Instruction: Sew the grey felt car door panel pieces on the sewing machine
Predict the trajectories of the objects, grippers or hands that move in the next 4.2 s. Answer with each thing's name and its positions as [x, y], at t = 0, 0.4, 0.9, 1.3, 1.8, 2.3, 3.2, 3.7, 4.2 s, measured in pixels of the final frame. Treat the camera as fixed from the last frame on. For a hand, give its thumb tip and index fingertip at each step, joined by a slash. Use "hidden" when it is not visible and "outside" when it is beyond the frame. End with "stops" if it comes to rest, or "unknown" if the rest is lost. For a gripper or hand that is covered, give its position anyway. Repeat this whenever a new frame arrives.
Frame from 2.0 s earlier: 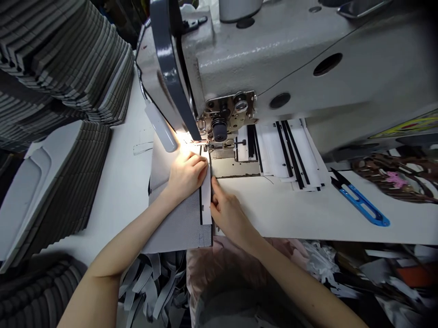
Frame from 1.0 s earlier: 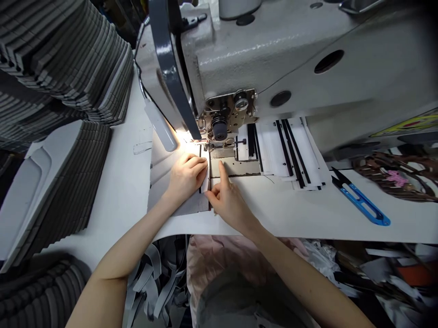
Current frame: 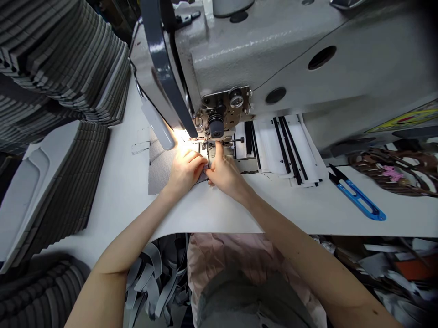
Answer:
grey felt door panel: [168, 162] [165, 160] [162, 163] [164, 161] [163, 157] [159, 149] [157, 151] [369, 294] hidden
left hand: [204, 160]/[206, 165] [203, 160]/[207, 165] [202, 164]/[206, 168] [198, 165]/[208, 165] [197, 156]/[205, 157] [195, 153]/[201, 154] [184, 152]/[195, 144] unknown
right hand: [211, 170]/[214, 140] [209, 169]/[214, 141] [211, 169]/[212, 150] [212, 176]/[209, 180] [213, 167]/[204, 164] [212, 166]/[203, 162] [209, 167]/[205, 165] [217, 197]/[221, 184] unknown

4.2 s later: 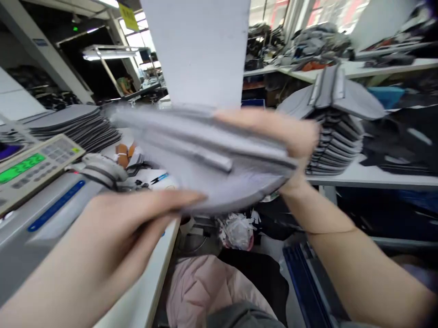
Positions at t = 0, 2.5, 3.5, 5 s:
left hand: [173, 210]/[191, 195] outside outside outside
right hand: [240, 121]/[208, 111] outside outside outside

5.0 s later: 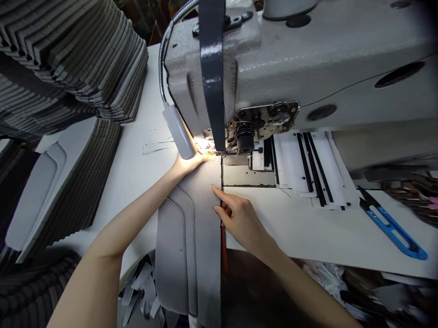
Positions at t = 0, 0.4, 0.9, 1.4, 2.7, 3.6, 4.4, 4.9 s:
rounded grey felt door panel: [192, 237] [191, 241] [195, 245] [192, 246] [191, 237] [192, 220] [189, 209] [190, 198]
white strip with black edge: hidden hidden [316, 166] [310, 172] [217, 233] [221, 220] [218, 206] [216, 194]
left hand: [214, 157]/[206, 152] [209, 177]/[223, 170] [211, 177]/[223, 169] [209, 178]/[222, 170] [214, 179]/[224, 176] [218, 218]/[230, 208] [216, 196]/[228, 185] [216, 178]/[225, 172]
right hand: [218, 206]/[210, 186] [219, 203]/[208, 188] [300, 175]/[309, 173] [313, 209]/[308, 193] [226, 276]/[226, 277] [230, 271]/[227, 243] [221, 260]/[222, 227] [217, 246]/[217, 214]

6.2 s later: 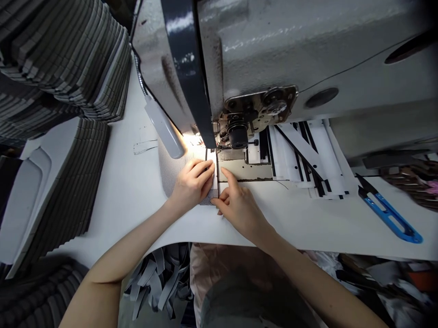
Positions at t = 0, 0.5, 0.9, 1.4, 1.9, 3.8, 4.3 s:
rounded grey felt door panel: [181, 169] [179, 162] [178, 153] [184, 147] [187, 143] hidden hidden
white strip with black edge: [212, 166] [213, 157] [211, 152] [210, 153] hidden hidden hidden
black and orange panel piece: hidden hidden hidden hidden hidden [131, 240] [152, 266]
left hand: [212, 176]/[220, 168] [212, 172]/[215, 175] [206, 165]/[216, 165] [204, 164]/[211, 162] [202, 152]/[209, 154] unknown
right hand: [215, 200]/[217, 169] [218, 182]/[219, 152] [222, 169]/[218, 175] [224, 169]/[213, 165] [224, 169]/[214, 163] [115, 197]/[73, 165] [144, 183]/[148, 174]

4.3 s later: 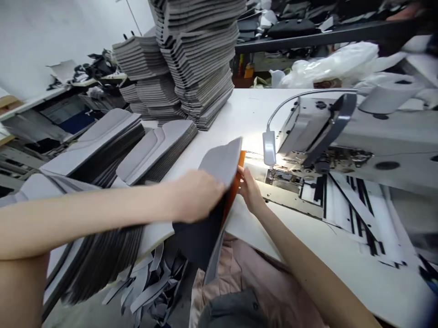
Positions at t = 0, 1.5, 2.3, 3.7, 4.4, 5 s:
black and orange panel piece: [209, 228] hidden [263, 248] [231, 180] [228, 181] [227, 181]
grey felt door panel: [220, 187] [237, 226] [236, 228] [236, 232] [233, 231] [237, 218]
white strip with black edge: [366, 204] [366, 204] [366, 204] [280, 255] [269, 240] [272, 221]
left hand: [202, 199]/[211, 190] [266, 170]/[259, 172] [267, 185]/[274, 189] [273, 192]/[279, 190] [268, 193]/[275, 192] [277, 188]/[274, 191]
right hand: [238, 168]/[229, 166] [279, 200]/[268, 199] [278, 198]/[268, 198] [280, 207]/[268, 201] [269, 227]/[270, 201] [273, 213]/[270, 195]

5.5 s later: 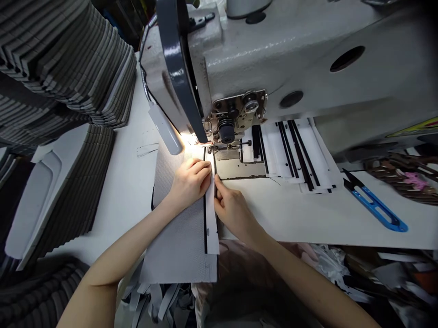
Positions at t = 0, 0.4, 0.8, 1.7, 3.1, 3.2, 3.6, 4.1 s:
black and orange panel piece: [153, 196] [154, 186] hidden hidden hidden hidden hidden hidden
grey felt door panel: [179, 214] [180, 203] [179, 192] [176, 174] [167, 157] [167, 156] [168, 150] [167, 150]
white strip with black edge: [211, 200] [210, 192] [210, 183] [211, 168] [204, 151] [204, 151] hidden hidden
left hand: [210, 172]/[214, 174] [211, 164]/[212, 168] [210, 168]/[213, 170] [211, 165]/[213, 168] [203, 166]/[211, 164] [201, 164]/[210, 164] [200, 153]/[207, 154] [199, 151]/[206, 156]
right hand: [217, 196]/[208, 175] [218, 210]/[213, 180] [217, 199]/[211, 176] [213, 193]/[221, 162] [225, 169]/[216, 170] [226, 167]/[215, 166] stops

